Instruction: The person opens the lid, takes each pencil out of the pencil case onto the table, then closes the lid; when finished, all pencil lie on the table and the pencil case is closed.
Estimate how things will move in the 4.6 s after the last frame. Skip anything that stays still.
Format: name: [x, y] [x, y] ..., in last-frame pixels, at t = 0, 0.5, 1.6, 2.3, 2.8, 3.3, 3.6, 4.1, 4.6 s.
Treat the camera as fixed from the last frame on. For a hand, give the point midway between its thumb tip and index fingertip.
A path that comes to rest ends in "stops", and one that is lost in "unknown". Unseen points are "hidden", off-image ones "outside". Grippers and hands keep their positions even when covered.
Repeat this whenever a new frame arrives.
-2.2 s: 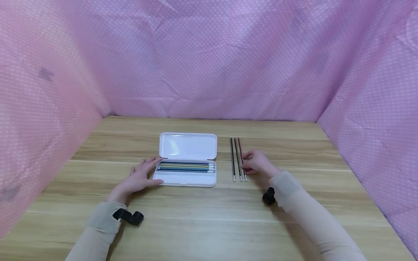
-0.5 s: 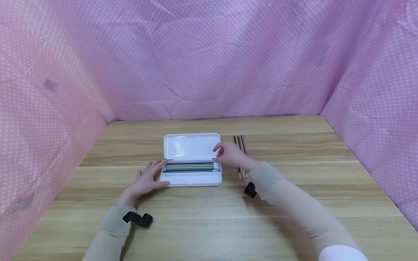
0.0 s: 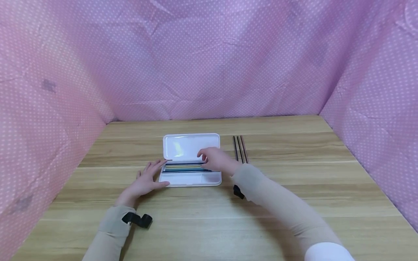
light blue pencil: [190, 170] [190, 170] [189, 170] [187, 157] [194, 149] [207, 152] [220, 153] [237, 151] [251, 149]
right hand: [197, 164] [196, 169] [197, 171] [193, 163] [195, 157] [208, 160] [220, 161] [238, 158] [251, 155]

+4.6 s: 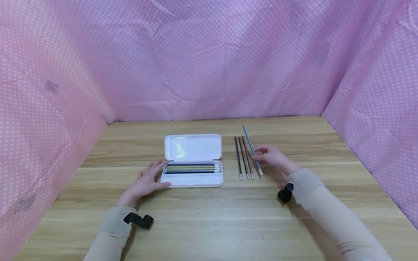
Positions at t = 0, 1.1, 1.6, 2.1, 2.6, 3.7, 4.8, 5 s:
right hand: [252, 156] [254, 162] [253, 160] [251, 161] [252, 159] [210, 154] [195, 168] [196, 169]

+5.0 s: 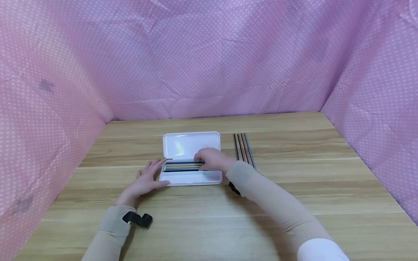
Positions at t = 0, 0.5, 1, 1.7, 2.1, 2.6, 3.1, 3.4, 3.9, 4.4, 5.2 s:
dark blue pencil: [191, 171] [190, 171] [192, 167] [190, 159] [192, 147] [201, 150] [211, 153] [223, 153] [244, 147] [256, 149] [256, 153]
right hand: [195, 168] [196, 170] [196, 169] [193, 163] [193, 154] [199, 155] [211, 157] [223, 155] [244, 147] [255, 150] [256, 156]

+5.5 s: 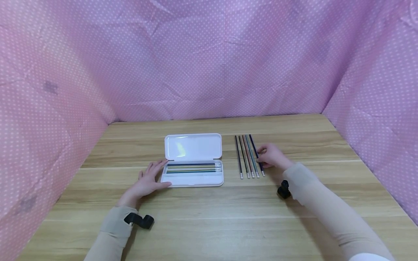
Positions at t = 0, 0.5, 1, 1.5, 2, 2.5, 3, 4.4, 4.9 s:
right hand: [257, 158] [256, 158] [255, 158] [256, 154] [234, 159] [205, 162] [196, 163] [199, 170] [199, 171]

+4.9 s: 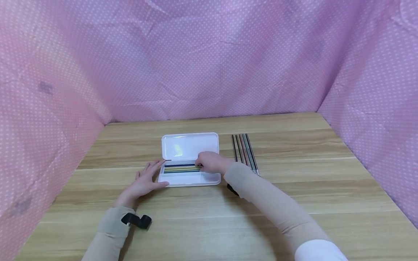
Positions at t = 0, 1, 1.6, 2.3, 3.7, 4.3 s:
yellow pencil: [189, 168] [189, 169] [189, 169] [188, 150] [229, 140] [252, 139]
right hand: [197, 171] [197, 171] [197, 172] [190, 160] [229, 146] [252, 144]

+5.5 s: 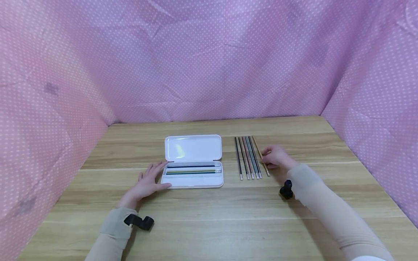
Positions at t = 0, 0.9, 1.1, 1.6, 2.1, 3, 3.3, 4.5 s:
right hand: [261, 159] [260, 160] [259, 160] [259, 160] [256, 155] [215, 164] [206, 160] [199, 170]

